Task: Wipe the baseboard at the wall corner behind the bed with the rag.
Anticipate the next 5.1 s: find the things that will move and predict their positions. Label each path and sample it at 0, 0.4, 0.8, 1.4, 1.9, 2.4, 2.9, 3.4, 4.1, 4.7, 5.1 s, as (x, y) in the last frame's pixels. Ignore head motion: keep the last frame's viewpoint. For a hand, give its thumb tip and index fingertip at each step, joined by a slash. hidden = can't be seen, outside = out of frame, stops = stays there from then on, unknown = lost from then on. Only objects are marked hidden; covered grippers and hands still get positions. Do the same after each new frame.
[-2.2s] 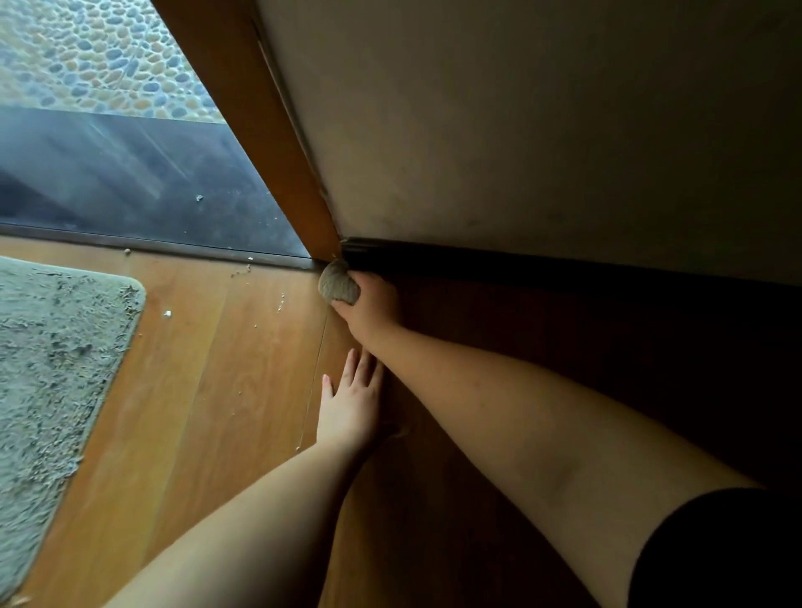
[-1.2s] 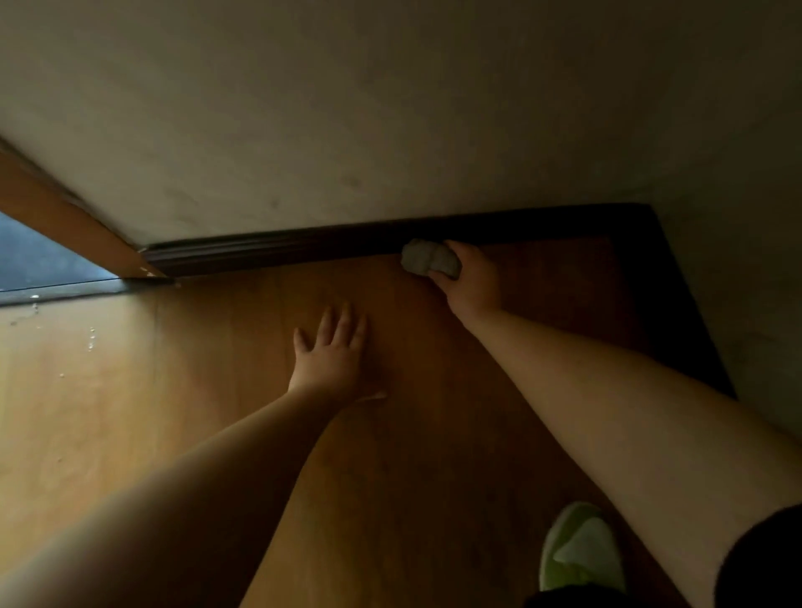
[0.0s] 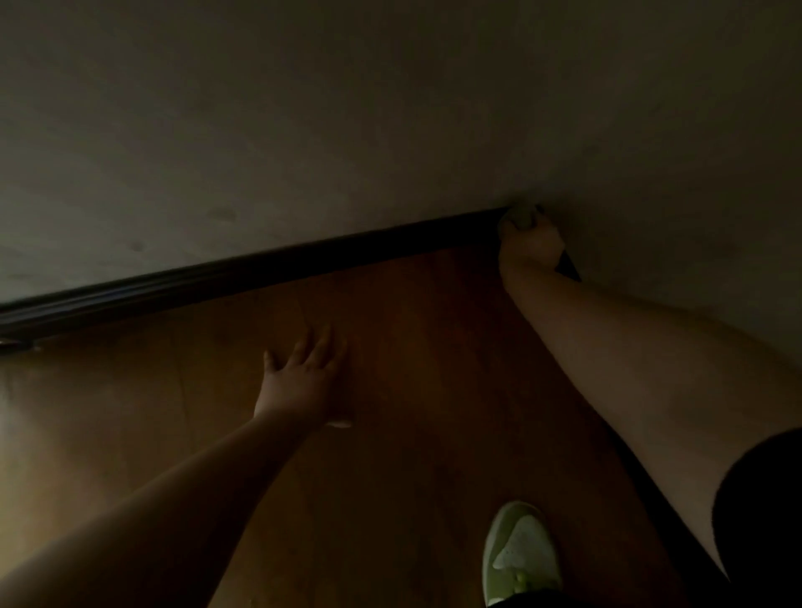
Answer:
gray rag: (521, 216) (395, 255) (514, 229) (468, 226) (362, 266) (288, 267) (389, 247) (281, 261) (281, 277) (130, 317) (257, 289)
left hand: (351, 421)/(345, 332) (350, 421)/(346, 332) (350, 422)/(344, 331) (349, 420)/(345, 333) (284, 425)/(254, 345) (219, 478)/(168, 376) (217, 477)/(171, 375) (220, 477)/(172, 374) (217, 470)/(167, 376) (168, 497)/(101, 414) (170, 497)/(104, 409)
right hand: (512, 220)/(519, 220) (382, 262)/(397, 242) (513, 239)/(512, 233) (458, 230)/(473, 219) (350, 274)/(373, 252) (272, 279)/(301, 251) (383, 250)/(407, 241) (258, 264)/(279, 248) (254, 283)/(302, 260) (91, 331)/(157, 294) (238, 300)/(264, 281)

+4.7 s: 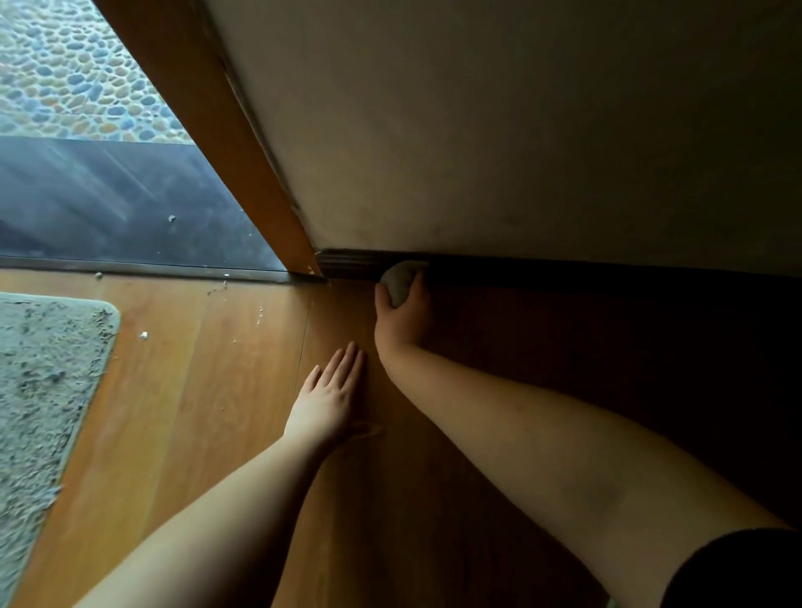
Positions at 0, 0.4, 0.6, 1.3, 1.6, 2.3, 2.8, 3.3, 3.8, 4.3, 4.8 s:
gray rag: (401, 281) (501, 288) (547, 282) (377, 266) (306, 283) (434, 290) (366, 284) (388, 279) (577, 329) (596, 333) hidden
left hand: (381, 426)/(359, 345) (380, 427)/(359, 342) (381, 426)/(359, 341) (362, 421)/(345, 341) (352, 413)/(318, 342) (351, 415)/(318, 343) (352, 416)/(320, 345) (396, 392)/(383, 338) (463, 459)/(454, 365) (457, 459)/(455, 362) (630, 573)/(601, 320)
right hand: (379, 284)/(420, 270) (487, 292)/(505, 282) (533, 283)/(557, 274) (359, 272)/(389, 252) (302, 296)/(315, 266) (429, 299)/(455, 284) (350, 293)/(383, 278) (383, 295)/(389, 261) (561, 352)/(577, 310) (588, 355)/(604, 310) unknown

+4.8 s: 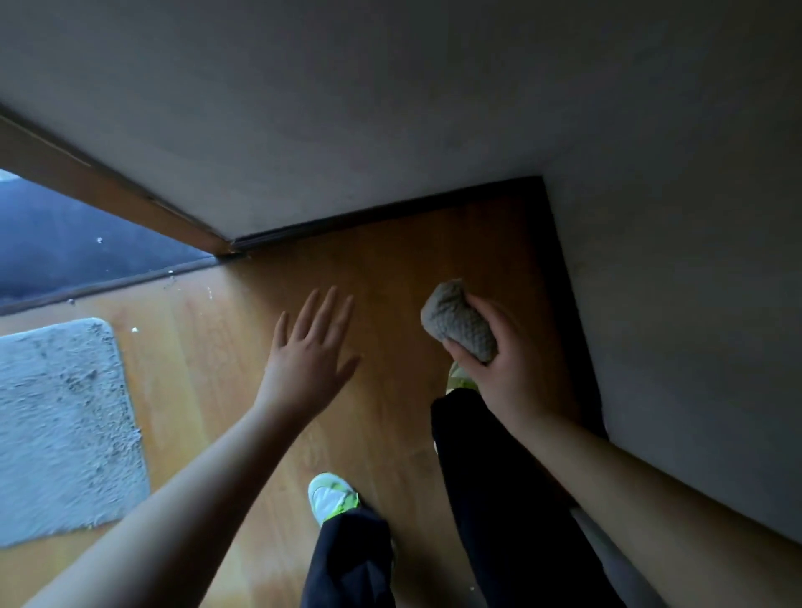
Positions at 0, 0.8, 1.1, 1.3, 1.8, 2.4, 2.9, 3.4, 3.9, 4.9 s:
gray rag: (456, 322) hidden hidden hidden hidden hidden outside (615, 340) (530, 261) (529, 227)

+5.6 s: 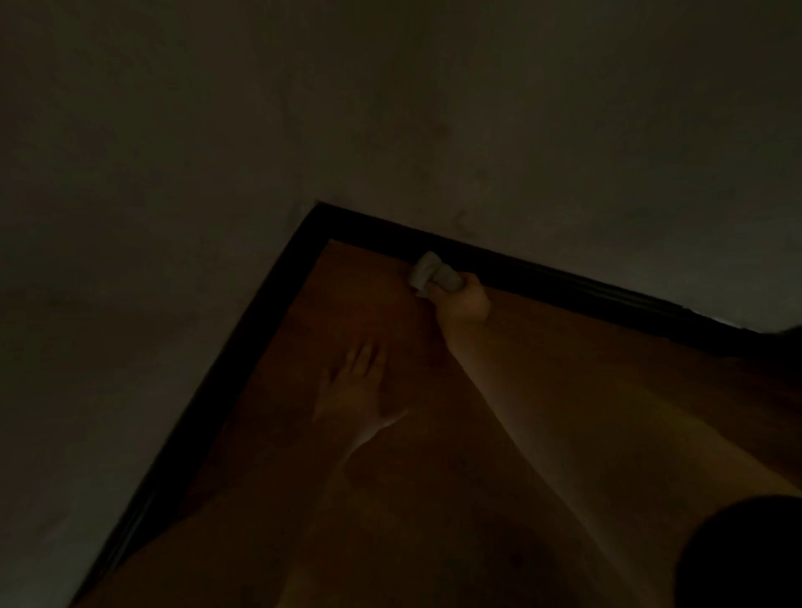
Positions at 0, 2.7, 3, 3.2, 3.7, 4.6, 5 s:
gray rag: (434, 275) (627, 333) outside (788, 343) (606, 310) (542, 280) (496, 279)
left hand: (411, 405)/(383, 339) (497, 436)/(493, 371) (499, 435)/(494, 368) (499, 433)/(494, 366) (497, 430)/(491, 368) (403, 428)/(392, 339) unknown
right hand: (426, 284)/(449, 276) (611, 347)/(630, 329) (780, 385)/outside (766, 350)/(778, 346) (599, 323)/(617, 304) (517, 284)/(548, 269) (481, 283)/(496, 270)

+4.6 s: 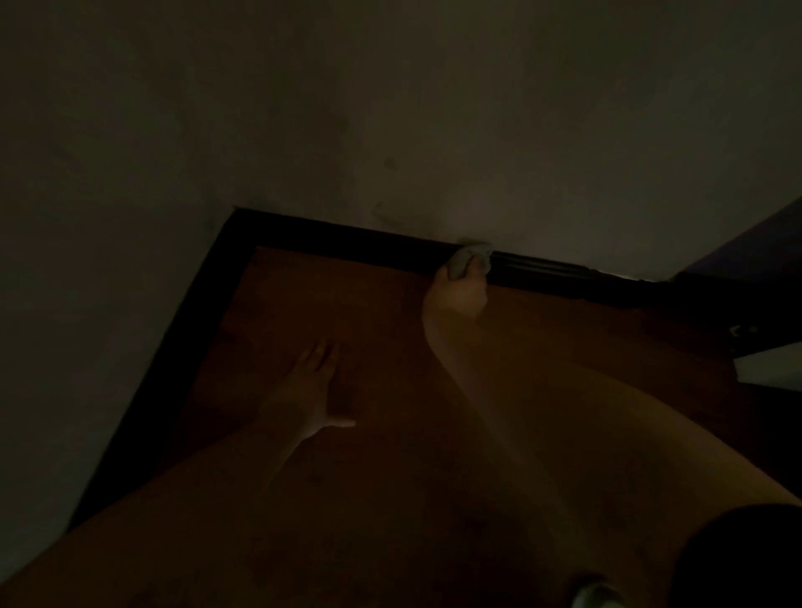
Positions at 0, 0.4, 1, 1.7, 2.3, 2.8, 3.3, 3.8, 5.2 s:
gray rag: (469, 259) (425, 263) (355, 251) (247, 228) (316, 247) (238, 222) (284, 220) (236, 216) (443, 246)
right hand: (446, 266)/(473, 249) (411, 269)/(425, 256) (349, 258)/(358, 240) (244, 231)/(243, 233) (314, 252)/(327, 241) (237, 220)/(241, 215) (291, 217)/(298, 214) (230, 230)/(247, 209) (444, 260)/(457, 246)

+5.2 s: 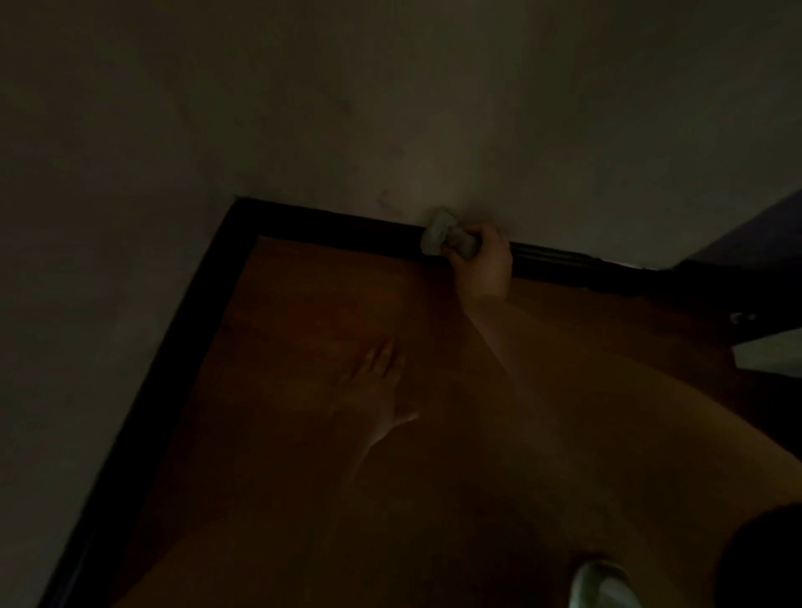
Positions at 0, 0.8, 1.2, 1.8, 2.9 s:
gray rag: (447, 236) (484, 254) (497, 245) (636, 277) (699, 279)
left hand: (417, 408)/(402, 344) (471, 427)/(451, 349) (470, 429)/(450, 348) (501, 420)/(489, 351) (567, 457)/(568, 388)
right hand: (448, 250)/(461, 235) (484, 269)/(496, 244) (501, 257)/(507, 239) (638, 285)/(658, 266) (699, 290)/(718, 283)

